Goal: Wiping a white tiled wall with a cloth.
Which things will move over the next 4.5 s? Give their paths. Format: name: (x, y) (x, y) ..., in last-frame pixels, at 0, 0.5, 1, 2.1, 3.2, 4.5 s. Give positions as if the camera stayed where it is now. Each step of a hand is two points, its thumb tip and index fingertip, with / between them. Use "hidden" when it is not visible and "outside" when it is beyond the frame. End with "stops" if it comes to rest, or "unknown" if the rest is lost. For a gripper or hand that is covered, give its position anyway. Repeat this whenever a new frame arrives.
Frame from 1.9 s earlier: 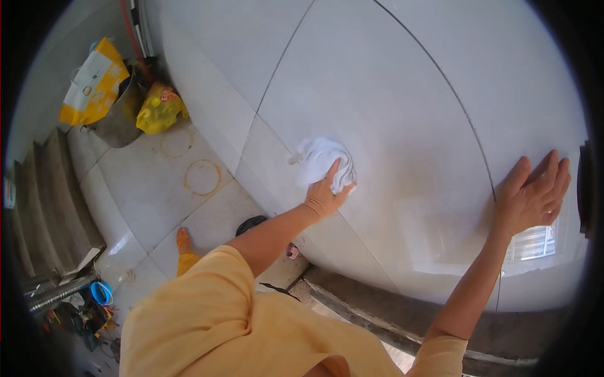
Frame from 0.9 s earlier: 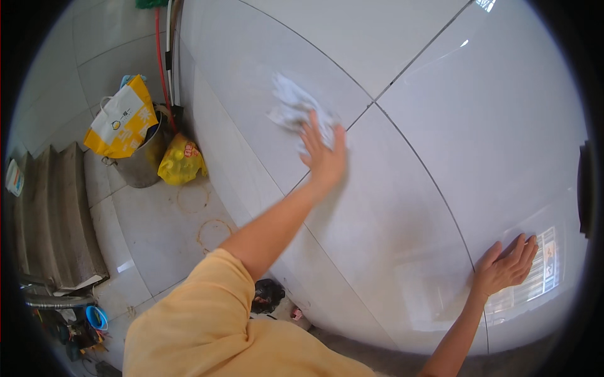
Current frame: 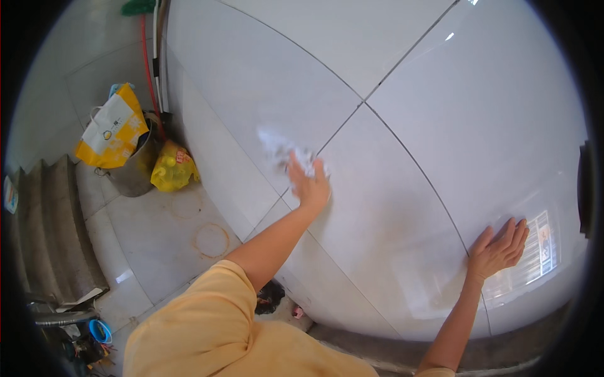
white cloth: (288, 156) (308, 131) (321, 133) (316, 156) (336, 211) (374, 232)
left hand: (324, 157)/(293, 148) (348, 152)/(313, 132) (349, 155)/(329, 132) (332, 157)/(315, 148) (351, 219)/(341, 197) (387, 254)/(388, 238)
right hand: (495, 226)/(516, 217) (496, 225)/(515, 217) (495, 226)/(515, 217) (490, 223)/(511, 215) (488, 221)/(508, 213) (488, 216)/(509, 209)

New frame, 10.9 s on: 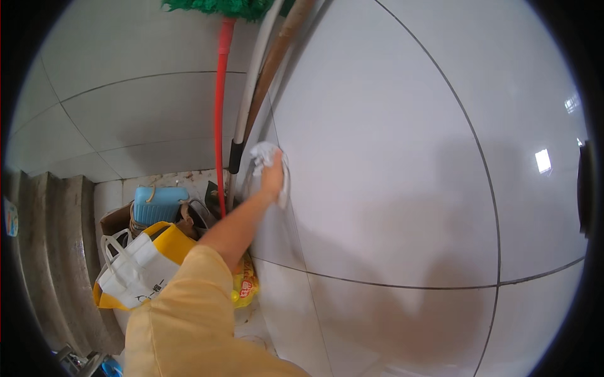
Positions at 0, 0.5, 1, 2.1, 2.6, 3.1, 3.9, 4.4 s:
white cloth: (268, 162) (286, 100) (324, 244) (388, 328) (328, 221) (311, 203) (401, 272) (392, 213)
left hand: (278, 153)/(272, 159) (312, 101)/(295, 90) (359, 268)/(331, 238) (417, 362)/(408, 333) (354, 209)/(322, 190) (341, 196)/(312, 183) (445, 282)/(408, 229) (444, 245)/(403, 196)

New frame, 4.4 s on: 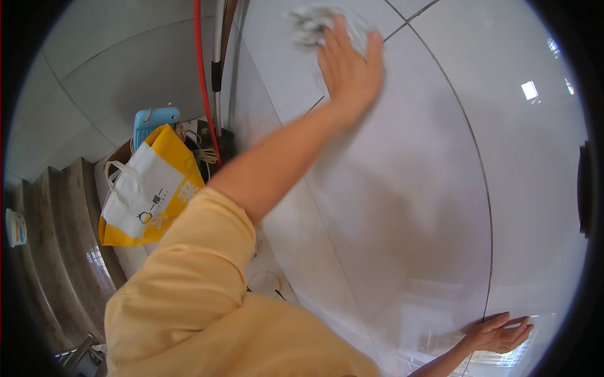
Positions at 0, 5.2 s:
white cloth: (328, 30) (277, 203)
left hand: (377, 42)/(335, 24) (287, 209)/(281, 194)
right hand: (510, 314)/(529, 314) (407, 348)/(421, 353)

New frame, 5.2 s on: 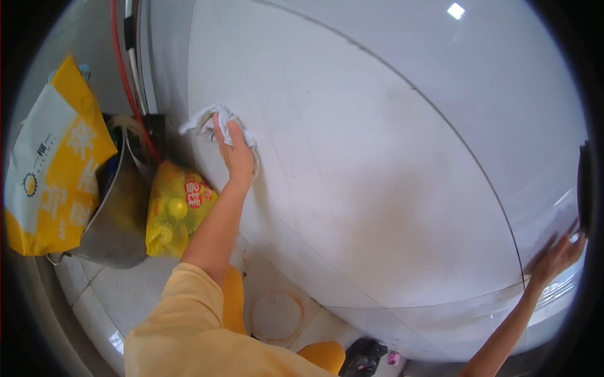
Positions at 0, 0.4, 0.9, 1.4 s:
white cloth: (221, 126) (463, 90) (227, 29) (366, 108)
left hand: (239, 125)/(224, 113) (492, 189)/(512, 125) (253, 14)/(226, 15) (397, 149)/(386, 102)

